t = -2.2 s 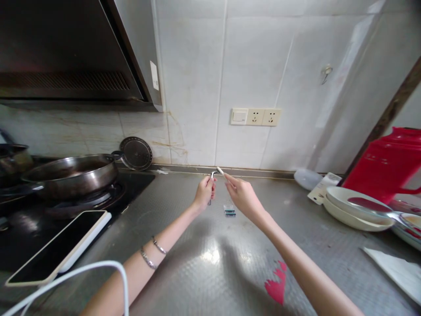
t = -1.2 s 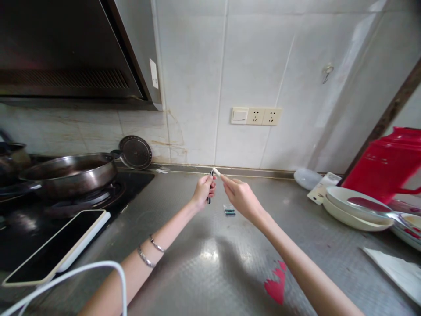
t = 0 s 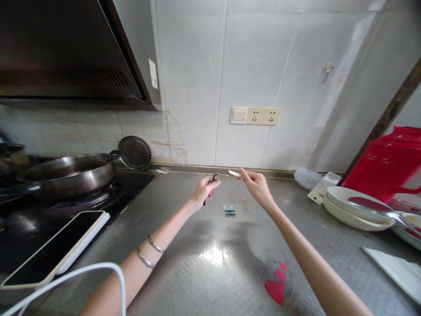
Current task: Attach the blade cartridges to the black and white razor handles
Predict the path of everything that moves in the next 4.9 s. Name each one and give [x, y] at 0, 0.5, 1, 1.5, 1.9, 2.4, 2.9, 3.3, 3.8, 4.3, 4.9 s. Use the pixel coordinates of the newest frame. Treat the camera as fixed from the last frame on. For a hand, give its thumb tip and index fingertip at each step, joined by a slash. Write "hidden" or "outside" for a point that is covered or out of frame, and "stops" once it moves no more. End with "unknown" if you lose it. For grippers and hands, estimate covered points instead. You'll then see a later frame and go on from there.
black razor handle: [209, 189] [215, 196] [217, 199] [221, 209] [220, 209] [220, 209] [217, 204] [212, 194] [211, 193] [213, 196] [215, 195]
white toothbrush: [247, 177] [243, 182] [248, 181] [242, 183] [241, 184] [243, 184] [247, 180] [244, 186] [244, 185] [234, 198] [227, 224]
left hand: [220, 181]/[218, 184] [229, 188]/[218, 199] [236, 198]/[219, 202] [233, 208]/[217, 209] [228, 212]/[214, 211] [229, 214]/[214, 212] [234, 210]/[216, 211] [227, 191]/[212, 198] [226, 188]/[212, 197] [227, 189]/[217, 198] [229, 193]/[218, 199]
right hand: [242, 171]/[239, 180] [235, 175]/[245, 189] [239, 174]/[248, 188] [236, 177]/[245, 190] [235, 178]/[245, 191] [236, 177]/[244, 191] [242, 174]/[250, 188] [236, 179]/[246, 194] [236, 178]/[246, 194] [226, 178]/[224, 188] [224, 194]/[224, 207]

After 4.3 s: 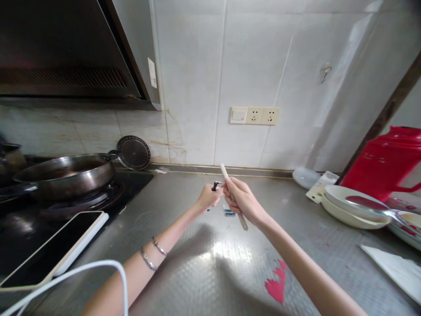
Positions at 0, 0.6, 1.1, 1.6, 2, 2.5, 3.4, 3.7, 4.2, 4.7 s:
white toothbrush: [234, 197] [227, 223] [231, 220] [232, 221] [243, 175] [237, 182] [238, 180] [237, 184] [238, 183] [240, 179]
right hand: [226, 177]/[223, 187] [224, 193]/[224, 206] [225, 195]/[225, 207] [229, 194]/[229, 208] [237, 166]/[234, 172] [222, 178]/[229, 188] [222, 177]/[229, 187] [223, 180]/[230, 189] [225, 181]/[232, 189] [228, 176]/[233, 186]

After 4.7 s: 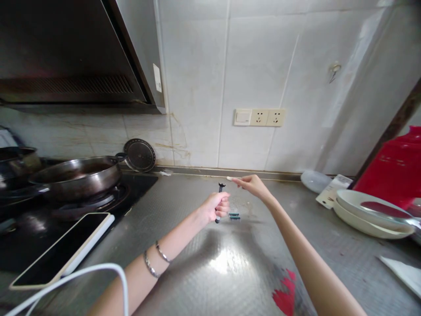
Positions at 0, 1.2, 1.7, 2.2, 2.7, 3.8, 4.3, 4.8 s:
black razor handle: [219, 203] [211, 190] [211, 190] [211, 190] [212, 192] [219, 201] stops
white toothbrush: [245, 183] [247, 186] [235, 201] [224, 229] [222, 235] stops
left hand: [230, 195]/[222, 200] [224, 183]/[213, 189] [225, 182]/[212, 190] [226, 183]/[213, 190] [228, 185]/[214, 193] [235, 196]/[219, 201] [234, 195]/[219, 201] [232, 193]/[218, 201]
right hand: [233, 179]/[239, 189] [240, 173]/[240, 184] [234, 188]/[236, 197] [223, 213]/[225, 216] [224, 218]/[223, 219] [237, 214]/[234, 214] stops

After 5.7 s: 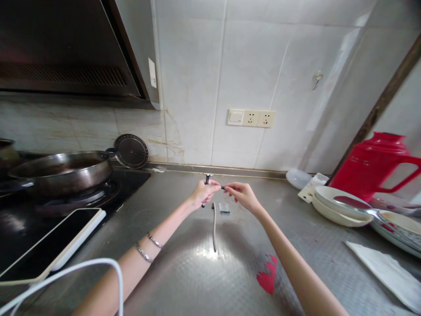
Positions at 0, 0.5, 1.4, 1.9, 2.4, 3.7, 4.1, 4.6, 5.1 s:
black razor handle: [205, 190] [204, 189] [214, 181] stops
teal blade cartridge: [224, 188] [222, 185] [219, 163] stops
right hand: [226, 188]/[223, 190] [228, 188]/[224, 185] [227, 168]/[222, 164] stops

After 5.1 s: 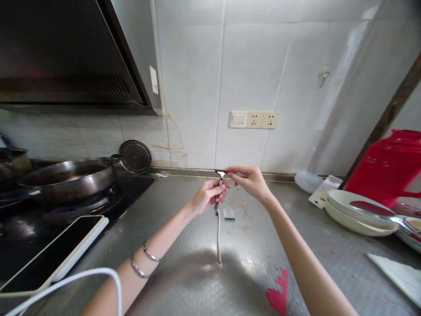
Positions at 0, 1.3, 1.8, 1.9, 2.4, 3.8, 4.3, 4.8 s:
black razor handle: [219, 189] [212, 190] [211, 220] [211, 222] [211, 225] stops
teal blade cartridge: [221, 171] [212, 172] [207, 205] [207, 207] [209, 210] stops
teal blade cartridge: hidden [203, 203] [203, 203] [203, 203] [203, 203] [213, 199] [220, 202] [229, 209]
left hand: [226, 188]/[228, 188] [219, 183]/[216, 184] [202, 182]/[200, 188] [202, 183]/[200, 190] [202, 194]/[201, 195] [209, 197]/[210, 202] [217, 199]/[218, 204] [215, 194]/[215, 200]
right hand: [230, 175]/[223, 171] [210, 197]/[217, 206] [213, 224]/[218, 231] [213, 226]/[217, 232] [211, 226]/[215, 232] [231, 200]/[228, 198] [227, 205]/[225, 203] [233, 209]/[233, 211]

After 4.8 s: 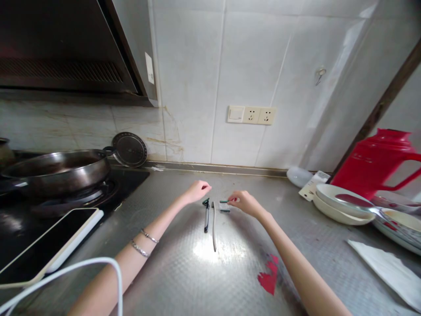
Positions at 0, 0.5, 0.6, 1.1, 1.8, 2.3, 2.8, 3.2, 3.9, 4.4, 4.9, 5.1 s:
black razor handle: [207, 218] [207, 218] [207, 218] [207, 218] [206, 217] [206, 216] [259, 210] [265, 219] stops
white toothbrush: [214, 226] [214, 226] [214, 226] [214, 226] [214, 226] [214, 226] [214, 226] [215, 225] [250, 219] [280, 222] [277, 223] [277, 224]
teal blade cartridge: [206, 202] [206, 202] [206, 202] [206, 202] [206, 204] [204, 202] [254, 197] [258, 204] stops
left hand: [211, 188]/[211, 193] [211, 190]/[208, 196] [211, 190]/[208, 197] [210, 189]/[207, 196] [199, 195]/[194, 202] [195, 211]/[190, 218] [217, 227]/[209, 232] [215, 227]/[212, 229] [254, 222]/[247, 222] [227, 215]/[226, 202] [223, 213]/[223, 200] [226, 212]/[224, 198]
right hand: [229, 202]/[228, 204] [230, 207]/[228, 208] [230, 207]/[228, 209] [228, 202]/[231, 206] [205, 217]/[207, 217] [209, 219]/[207, 219] [259, 212]/[263, 222] [266, 219]/[270, 227] [250, 210]/[252, 222] [275, 213]/[280, 223] [271, 215]/[277, 222] [273, 211]/[277, 215]

